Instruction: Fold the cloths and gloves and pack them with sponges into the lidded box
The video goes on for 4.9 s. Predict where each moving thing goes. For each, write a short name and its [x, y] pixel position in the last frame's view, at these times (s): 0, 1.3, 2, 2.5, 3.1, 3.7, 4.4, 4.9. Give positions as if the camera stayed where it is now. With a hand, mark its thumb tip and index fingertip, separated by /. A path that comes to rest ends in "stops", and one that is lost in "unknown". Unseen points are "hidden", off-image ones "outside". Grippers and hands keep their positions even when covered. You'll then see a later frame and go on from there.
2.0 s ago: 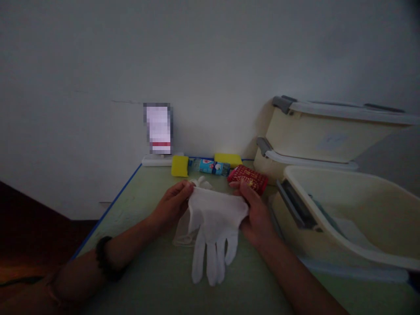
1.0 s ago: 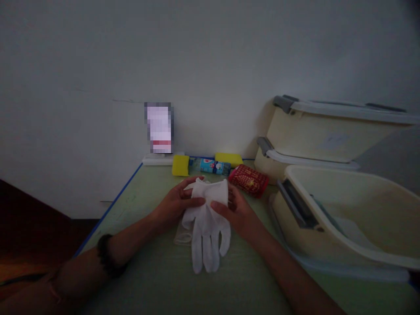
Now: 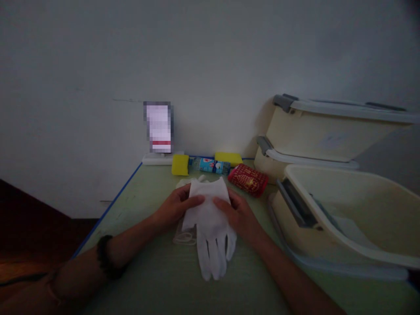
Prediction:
white cloth glove: [210, 219] [208, 214] [209, 214] [217, 221] [218, 220] [218, 207] [217, 210] [213, 204]
left hand: [205, 198]/[207, 191] [200, 187]/[196, 187] [192, 186]/[190, 178] [205, 193]/[205, 190] [207, 197]/[207, 197] [202, 189]/[202, 185] [209, 181]/[208, 176] [209, 181]/[206, 178]
right hand: [214, 199]/[211, 197] [212, 202]/[208, 204] [213, 203]/[207, 202] [220, 205]/[216, 207] [219, 205]/[214, 206] [224, 199]/[219, 199] [227, 190]/[221, 193] [217, 204]/[218, 199]

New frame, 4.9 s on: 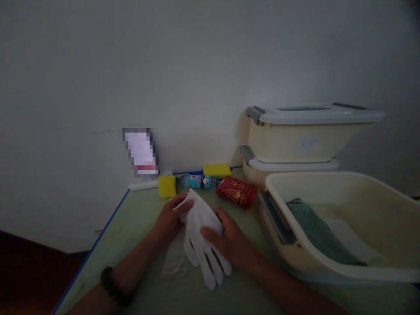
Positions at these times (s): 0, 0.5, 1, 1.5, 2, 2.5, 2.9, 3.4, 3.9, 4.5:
white cloth glove: [201, 228] [203, 230] [202, 239] [201, 236] [192, 225] [200, 216] [199, 217] [200, 217] [205, 212] [202, 213]
left hand: [195, 203]/[193, 199] [197, 204]/[195, 202] [200, 209]/[198, 208] [198, 209]/[197, 203] [180, 199]/[181, 192] [184, 202]/[185, 197] [184, 200]/[183, 196] [185, 199]/[181, 198] [191, 200]/[188, 192] [191, 199]/[191, 196]
right hand: [203, 229]/[206, 221] [205, 226]/[208, 226] [205, 222]/[207, 227] [210, 220]/[208, 216] [206, 228]/[207, 220] [215, 209]/[214, 208] [210, 215]/[209, 207] [209, 219]/[207, 211] [210, 217]/[208, 206] [215, 216]/[209, 209]

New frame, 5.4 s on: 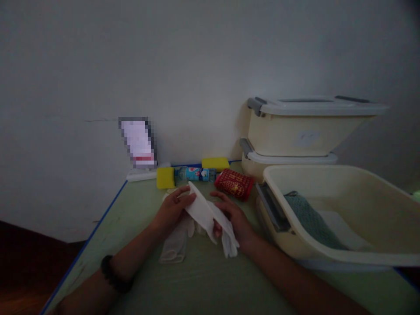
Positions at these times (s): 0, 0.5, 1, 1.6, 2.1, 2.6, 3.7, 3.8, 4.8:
white cloth glove: [207, 214] [198, 215] [189, 226] [198, 242] [189, 250] [187, 255] [197, 224] [196, 223] [186, 220]
left hand: [196, 196]/[194, 189] [192, 191]/[190, 182] [190, 192]/[194, 193] [202, 205]/[196, 192] [200, 203]/[197, 201] [202, 206]/[197, 206] [197, 204]/[187, 218] [196, 202]/[187, 216] [167, 233]/[183, 221]
right hand: [215, 204]/[211, 196] [209, 213]/[203, 202] [209, 222]/[198, 214] [208, 205]/[208, 197] [202, 214]/[201, 214] [202, 213]/[200, 219] [232, 195]/[223, 196] [232, 195]/[223, 198] [219, 198]/[217, 203]

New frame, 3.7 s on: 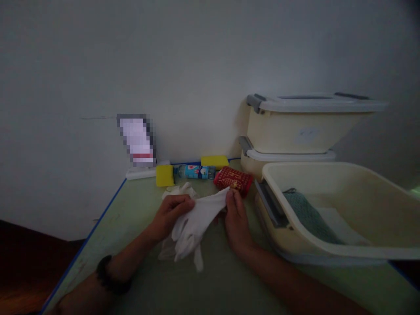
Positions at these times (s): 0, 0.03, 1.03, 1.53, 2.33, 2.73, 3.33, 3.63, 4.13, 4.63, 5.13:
white cloth glove: [196, 220] [195, 220] [185, 216] [196, 219] [198, 218] [197, 210] [196, 209] [192, 212] [191, 211] [186, 213] [189, 208]
left hand: [196, 201]/[186, 215] [195, 199]/[186, 212] [166, 229]/[182, 217] [187, 230]/[188, 225] [200, 236]/[199, 218] [190, 228]/[198, 218] [190, 222]/[189, 225] [178, 231]/[187, 216] [186, 229]/[185, 227] [177, 218]/[179, 218] [184, 214]/[183, 198]
right hand: [231, 192]/[222, 194] [230, 192]/[222, 195] [218, 195]/[215, 200] [216, 202]/[208, 202] [209, 211]/[201, 202] [213, 214]/[205, 208] [213, 221]/[211, 219] [215, 213]/[206, 208] [213, 216]/[206, 213] [208, 214]/[207, 218] [217, 208]/[211, 199]

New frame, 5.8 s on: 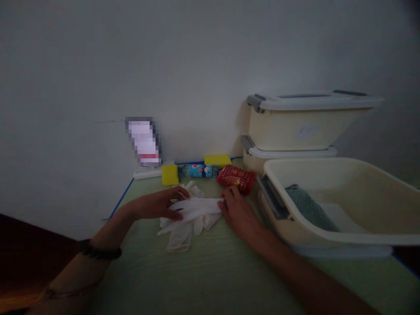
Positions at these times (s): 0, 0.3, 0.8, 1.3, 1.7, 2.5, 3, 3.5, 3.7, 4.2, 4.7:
white cloth glove: [193, 208] [195, 208] [195, 203] [196, 205] [201, 205] [206, 204] [202, 208] [199, 205] [194, 204] stops
left hand: [184, 216]/[189, 200] [192, 208]/[192, 202] [192, 199]/[189, 196] [194, 198]/[196, 191] [202, 204]/[204, 202] [205, 194]/[204, 186] [202, 194]/[198, 189] [191, 186]/[191, 179] [185, 184]/[188, 184] [183, 183]/[186, 181] [181, 182]/[184, 181]
right hand: [222, 202]/[220, 198] [227, 197]/[222, 199] [225, 195]/[221, 195] [220, 200]/[220, 199] [216, 200]/[211, 196] [214, 195]/[206, 203] [205, 212]/[207, 210] [210, 208]/[209, 218] [210, 219]/[212, 225] [199, 225]/[206, 207] [204, 212]/[209, 204]

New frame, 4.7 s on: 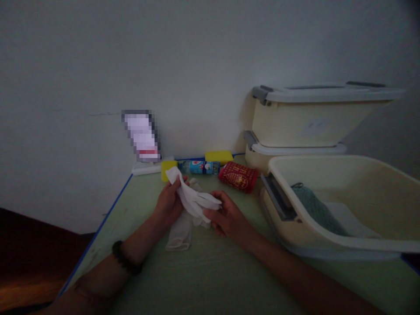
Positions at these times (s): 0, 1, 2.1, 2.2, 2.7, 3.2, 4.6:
white cloth glove: [192, 199] [188, 200] [187, 200] [187, 201] [188, 199] [190, 199] [205, 216]
left hand: [180, 179]/[183, 177] [178, 178]/[182, 178] [182, 178]/[186, 177] [182, 178]/[186, 177] [182, 178]/[186, 177] [184, 176]/[183, 176] [197, 182]/[198, 190]
right hand: [204, 211]/[209, 202] [206, 209]/[203, 192] [200, 217]/[201, 208] [200, 218]/[200, 210] [201, 221]/[199, 219] [212, 213]/[209, 223] [210, 202]/[214, 215]

